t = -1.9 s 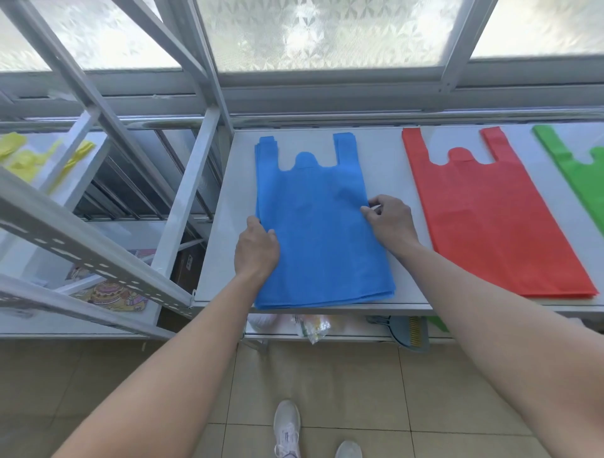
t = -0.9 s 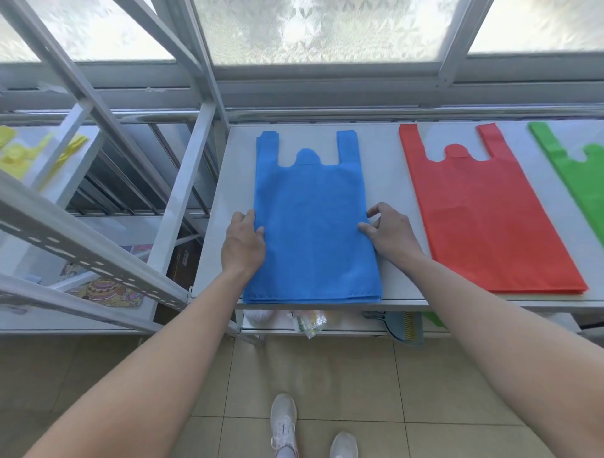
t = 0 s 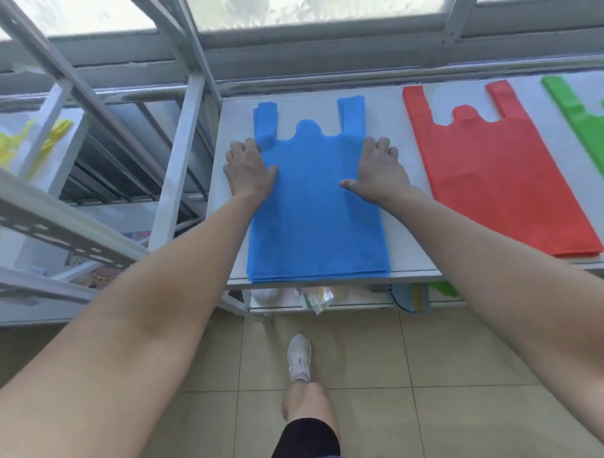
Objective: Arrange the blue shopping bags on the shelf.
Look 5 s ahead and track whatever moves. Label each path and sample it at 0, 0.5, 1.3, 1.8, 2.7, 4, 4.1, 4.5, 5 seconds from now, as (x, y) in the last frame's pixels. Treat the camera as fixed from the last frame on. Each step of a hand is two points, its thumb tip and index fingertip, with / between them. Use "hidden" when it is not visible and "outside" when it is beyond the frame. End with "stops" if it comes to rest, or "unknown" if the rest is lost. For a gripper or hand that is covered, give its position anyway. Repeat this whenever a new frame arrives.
stack of blue shopping bags: (314, 195) (316, 206) (314, 209) (315, 210) (315, 201) stops
left hand: (274, 166)/(257, 152) (306, 283)/(298, 258) (289, 282)/(288, 280) (287, 270)/(287, 270) (283, 258)/(292, 252) (286, 264)/(290, 257) (286, 270)/(289, 264) (289, 274)/(290, 263) (317, 265)/(297, 246)
right hand: (341, 185)/(371, 148) (338, 281)/(337, 255) (371, 273)/(357, 260) (368, 266)/(359, 259) (375, 260)/(372, 252) (385, 263)/(387, 264) (383, 268)/(386, 269) (376, 274)/(373, 255) (379, 231)/(375, 228)

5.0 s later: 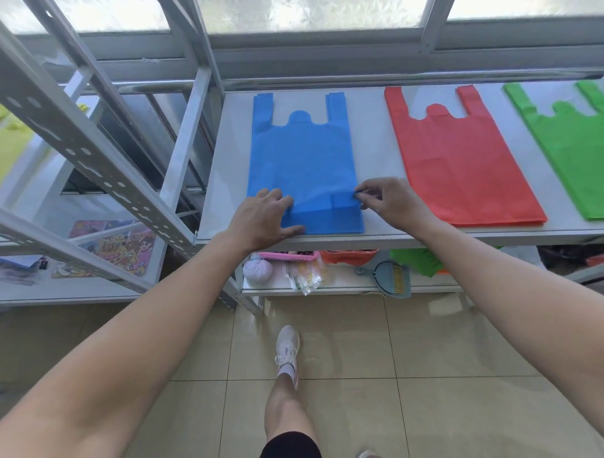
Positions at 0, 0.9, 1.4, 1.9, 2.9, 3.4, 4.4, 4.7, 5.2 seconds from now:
left hand: (303, 224)/(287, 210) (282, 245)/(285, 220) (271, 206)/(274, 206) (272, 211)/(276, 210) (255, 228)/(270, 216) (269, 232)/(271, 221) (285, 213)/(280, 216) (259, 150)/(244, 150) (268, 126)/(256, 120)
right hand: (358, 196)/(354, 195) (349, 239)/(352, 222) (355, 206)/(352, 210) (355, 204)/(360, 213) (365, 230)/(358, 226) (364, 219)/(360, 216) (370, 209)/(368, 196) (353, 164)/(363, 150) (323, 125)/(339, 122)

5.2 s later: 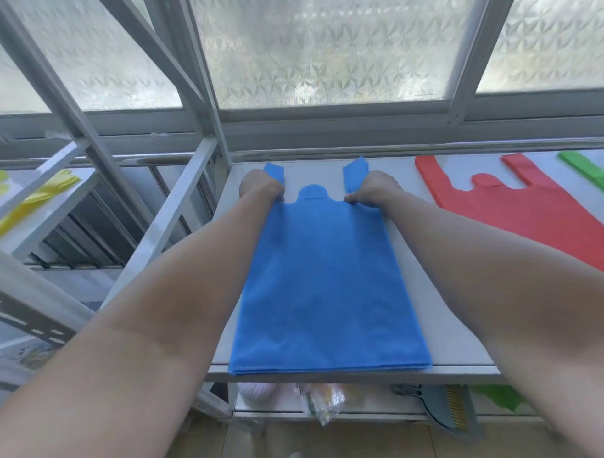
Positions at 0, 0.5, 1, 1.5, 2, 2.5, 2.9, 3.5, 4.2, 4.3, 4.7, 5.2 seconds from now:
stack of blue shopping bags: (323, 269) (325, 273) (324, 266) (324, 258) (328, 249) (327, 262) (327, 263) (323, 257) (322, 258) (322, 258) (322, 254) (323, 251)
left hand: (278, 199)/(263, 192) (272, 170)/(280, 173) (286, 146)/(288, 154) (280, 127)/(278, 148) (290, 119)/(286, 135) (299, 157)/(289, 174) (284, 190)/(274, 195) (276, 191)/(269, 195) (264, 194)/(262, 197) (263, 197)/(265, 199) (265, 198)/(247, 193) (249, 227)/(239, 220)
right hand: (345, 198)/(365, 195) (354, 183)/(352, 181) (360, 151)/(347, 144) (360, 121)/(360, 135) (353, 111)/(347, 131) (353, 151)/(354, 169) (378, 202)/(380, 203) (374, 203)/(375, 208) (384, 209)/(380, 212) (383, 209)/(379, 208) (376, 210)/(390, 198) (391, 229)/(386, 219)

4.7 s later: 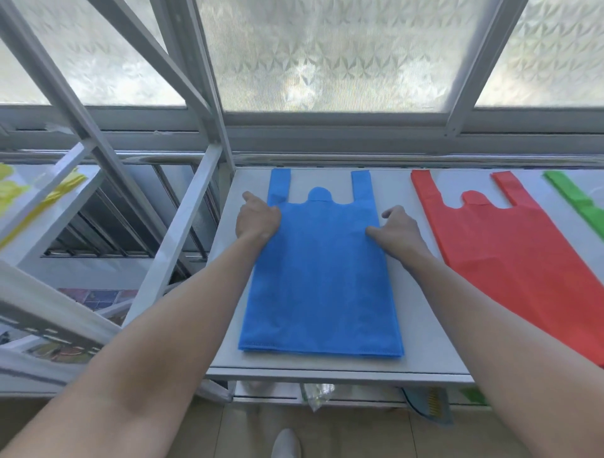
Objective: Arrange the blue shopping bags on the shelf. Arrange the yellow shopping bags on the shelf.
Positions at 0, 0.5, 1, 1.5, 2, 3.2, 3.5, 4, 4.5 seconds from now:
left hand: (269, 209)/(251, 203) (254, 237)/(244, 229) (276, 233)/(269, 215) (308, 215)/(283, 191) (298, 242)/(270, 202) unknown
right hand: (372, 227)/(386, 215) (385, 246)/(380, 236) (372, 241)/(378, 220) (334, 227)/(358, 201) (366, 240)/(387, 201) unknown

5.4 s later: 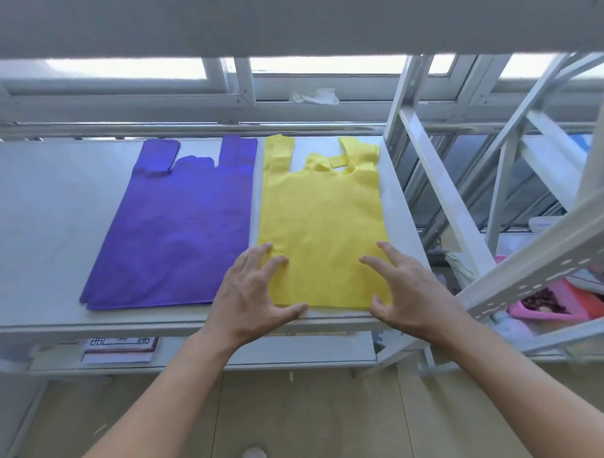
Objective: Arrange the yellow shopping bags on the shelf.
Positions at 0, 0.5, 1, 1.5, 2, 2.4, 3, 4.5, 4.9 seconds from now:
stack of yellow shopping bags: (323, 229) (322, 226) (326, 232) (324, 259) (332, 264) (330, 249) (323, 267) (328, 281) (332, 278)
left hand: (307, 304)/(286, 259) (293, 262)/(280, 245) (284, 246)/(274, 246) (289, 215)/(276, 213) (284, 221)/(283, 212) (293, 191)/(292, 186) (289, 169)/(292, 176) (307, 205)/(307, 202) (318, 212)/(306, 197)
right hand: (373, 298)/(361, 259) (362, 260)/(379, 224) (358, 263)/(369, 256) (371, 252)/(371, 245) (360, 179)/(356, 179) (363, 172)/(362, 170) (353, 174)/(343, 174) (371, 183)/(373, 184) (367, 179)/(367, 183)

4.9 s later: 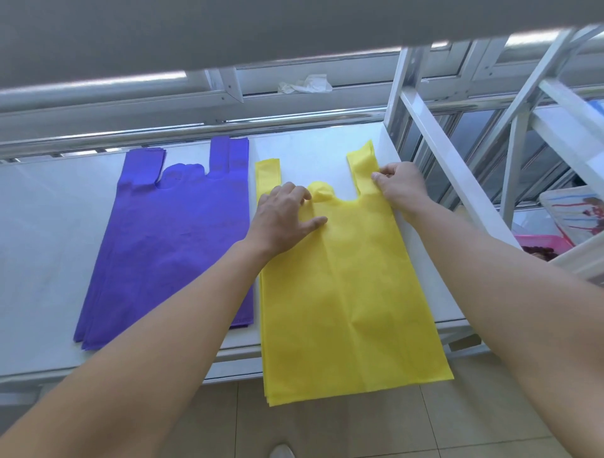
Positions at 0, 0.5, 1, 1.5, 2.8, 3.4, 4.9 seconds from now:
stack of yellow shopping bags: (343, 281) (344, 282) (343, 280) (345, 278) (342, 271) (342, 269) (330, 211)
left hand: (324, 215)/(309, 199) (290, 195)/(277, 190) (281, 191)/(262, 187) (288, 190)/(264, 176) (326, 382)/(319, 353) (296, 363)/(304, 350) (290, 278)/(311, 262)
right hand: (373, 173)/(373, 177) (371, 171)/(380, 181) (356, 187)/(368, 181) (355, 186)/(372, 167) (379, 375)/(374, 347) (390, 353)/(374, 335) (406, 261)/(375, 246)

